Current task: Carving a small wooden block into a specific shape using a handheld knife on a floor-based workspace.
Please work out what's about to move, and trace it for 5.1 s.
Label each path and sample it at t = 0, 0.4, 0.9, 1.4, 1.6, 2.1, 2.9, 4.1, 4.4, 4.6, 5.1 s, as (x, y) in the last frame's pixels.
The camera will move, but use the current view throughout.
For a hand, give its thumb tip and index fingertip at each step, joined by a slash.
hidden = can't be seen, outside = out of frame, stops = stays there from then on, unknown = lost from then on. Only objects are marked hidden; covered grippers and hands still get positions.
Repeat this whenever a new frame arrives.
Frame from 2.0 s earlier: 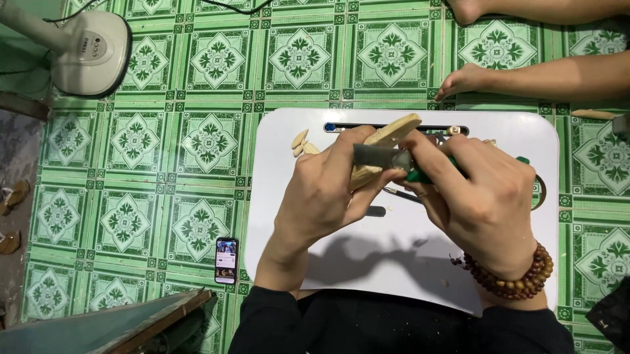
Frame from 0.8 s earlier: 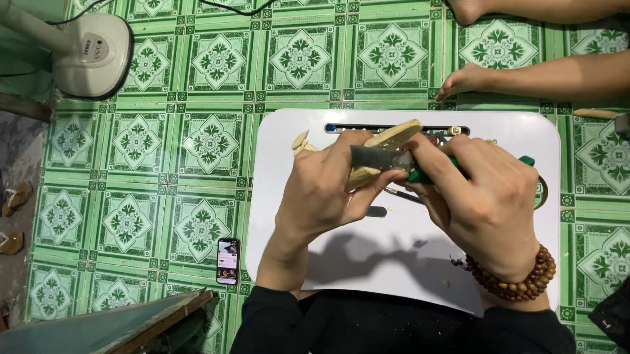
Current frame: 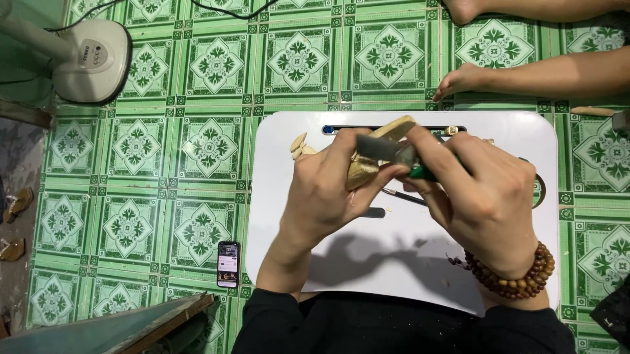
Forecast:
pale wooden block: (377, 145) (375, 145) (380, 146) (372, 146) (370, 146) (376, 147) (373, 151) (368, 149) (363, 160) (363, 156) (359, 160)
left hand: (402, 174)/(371, 135) (394, 169)/(370, 142) (394, 178)/(372, 134) (396, 177)/(374, 135) (395, 173)/(369, 145) (397, 174)/(373, 144) (400, 171)/(371, 148) (395, 178)/(374, 131) (399, 174)/(368, 147) (398, 177)/(375, 135) (398, 173)/(363, 153)

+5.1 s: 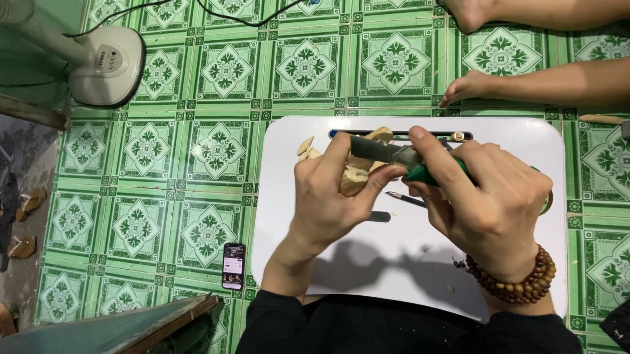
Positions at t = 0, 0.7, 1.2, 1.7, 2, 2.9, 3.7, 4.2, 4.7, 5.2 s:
green-handled utility knife: (421, 166) (415, 169) (427, 166) (425, 179) (420, 174) (419, 179) (417, 177) (424, 173) (529, 198) (411, 349)
left hand: (402, 175)/(368, 155) (394, 178)/(375, 141) (394, 173)/(378, 140) (397, 186)/(375, 141) (396, 180)/(372, 140) (393, 185)/(371, 146) (393, 184)/(371, 144) (404, 184)/(373, 154) (384, 171)/(372, 135) (395, 189)/(387, 145)
right hand: (409, 178)/(418, 126) (405, 181)/(410, 132) (415, 174)/(421, 124) (411, 188)/(414, 141) (410, 183)/(413, 137) (406, 189)/(414, 135) (403, 187)/(413, 136) (416, 184)/(427, 130) (498, 211)/(474, 186) outside

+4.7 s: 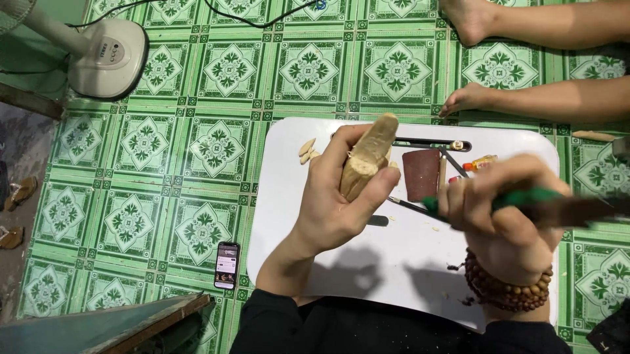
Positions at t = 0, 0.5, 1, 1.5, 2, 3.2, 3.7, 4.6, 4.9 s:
pale wooden block: (368, 157) (380, 170) (377, 172) (382, 170) (373, 154) (372, 161) (369, 162) (415, 169) (433, 168)
green-handled utility knife: (537, 205) (406, 353) (412, 344) (407, 345) (536, 179) (425, 183) (427, 171) (514, 161) (531, 155)
left hand: (393, 174)/(381, 138) (404, 192)/(396, 148) (401, 192)/(395, 152) (405, 191)/(398, 149) (389, 176)/(379, 128) (402, 193)/(382, 146) (402, 177)/(383, 150) (394, 185)/(386, 150) (399, 208)/(388, 145)
right hand: (506, 216)/(482, 191) outside outside outside (533, 195)/(514, 155) (418, 197)/(420, 138) (414, 181)/(433, 127) (454, 184)/(444, 151) (483, 171)/(460, 151)

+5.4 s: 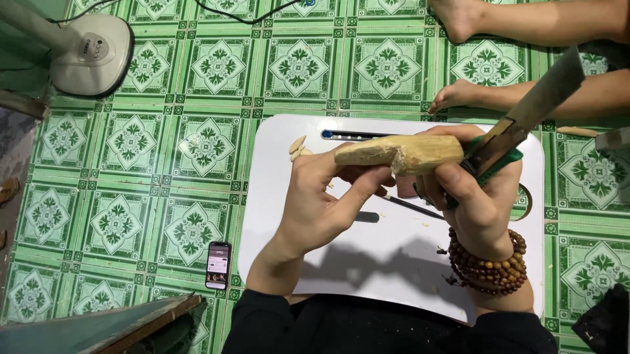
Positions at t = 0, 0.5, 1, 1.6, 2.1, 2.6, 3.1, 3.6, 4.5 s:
pale wooden block: (402, 154) (408, 164) (384, 174) (366, 148) (353, 164) (357, 162) (360, 168) (329, 136) (325, 139)
green-handled utility knife: (495, 149) (477, 148) (453, 155) (434, 181) (446, 180) (460, 187) (461, 191) (522, 122) (451, 150)
left hand: (387, 173)/(389, 156) (370, 178)/(381, 163) (394, 199)/(399, 140) (335, 159)/(368, 127) (387, 195)/(361, 137) (392, 192)/(364, 150) (397, 198)/(364, 159) (351, 151)/(324, 121) (316, 137)/(296, 74)
right hand: (447, 167)/(428, 136) (453, 161)/(410, 152) (429, 173)/(399, 154) (417, 194)/(415, 159) (429, 196)/(438, 145) (425, 204)/(433, 158) (421, 202)/(439, 162) (512, 132)/(500, 77) (434, 177)/(428, 148)

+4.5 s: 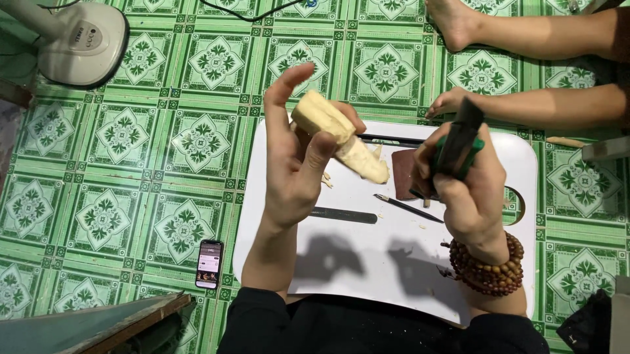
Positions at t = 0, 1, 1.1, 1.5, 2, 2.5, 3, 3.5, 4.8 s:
pale wooden block: (337, 136) (388, 118) (379, 113) (375, 119) (390, 125) (392, 124) (397, 129) (402, 136) (403, 132)
green-handled utility knife: (456, 152) (453, 167) (438, 175) (427, 171) (424, 177) (413, 176) (414, 178) (416, 182) (408, 182)
left hand: (330, 133)/(310, 70) (400, 177)/(413, 130) (398, 184)/(399, 126) (385, 180)/(370, 107) (391, 180)/(378, 100) (381, 172)/(369, 107) (387, 176)/(378, 109) (389, 187)/(386, 111) (390, 174)/(384, 121)
right hand: (438, 179)/(434, 150) (411, 174)/(403, 164) (404, 182)/(401, 164) (421, 192)/(421, 143) (407, 200)/(420, 144) (397, 195)/(417, 141) (398, 199)/(417, 146) (398, 203)/(415, 146) (398, 197)/(422, 147)

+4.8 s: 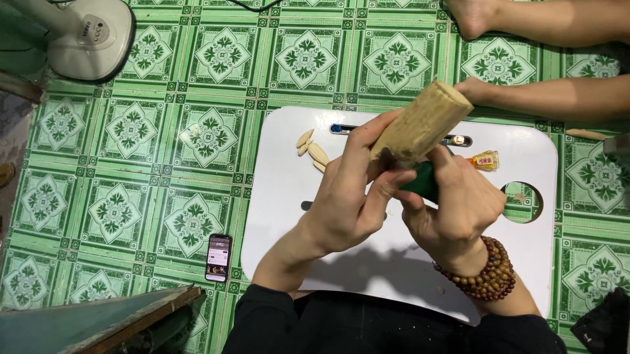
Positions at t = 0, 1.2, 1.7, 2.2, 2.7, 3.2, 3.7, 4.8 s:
pale wooden block: (417, 128) (409, 126) (409, 127) (426, 131) (424, 131) (431, 130) (432, 130) (419, 130)
green-handled utility knife: (421, 180) (430, 183) (437, 182) (450, 183) (456, 184) (453, 179) (449, 184) (443, 181)
left hand: (403, 172)/(397, 115) (400, 187)/(381, 95) (404, 189)/(387, 102) (417, 188)/(408, 105) (417, 191)/(406, 104) (415, 179)/(408, 109) (412, 188)/(403, 115) (414, 185)/(399, 102)
right hand: (410, 197)/(437, 144) (410, 206)/(427, 150) (420, 202)/(435, 138) (424, 203)/(454, 138) (426, 200)/(454, 142) (431, 199)/(458, 135) (428, 204)/(448, 143) (422, 200)/(442, 140)

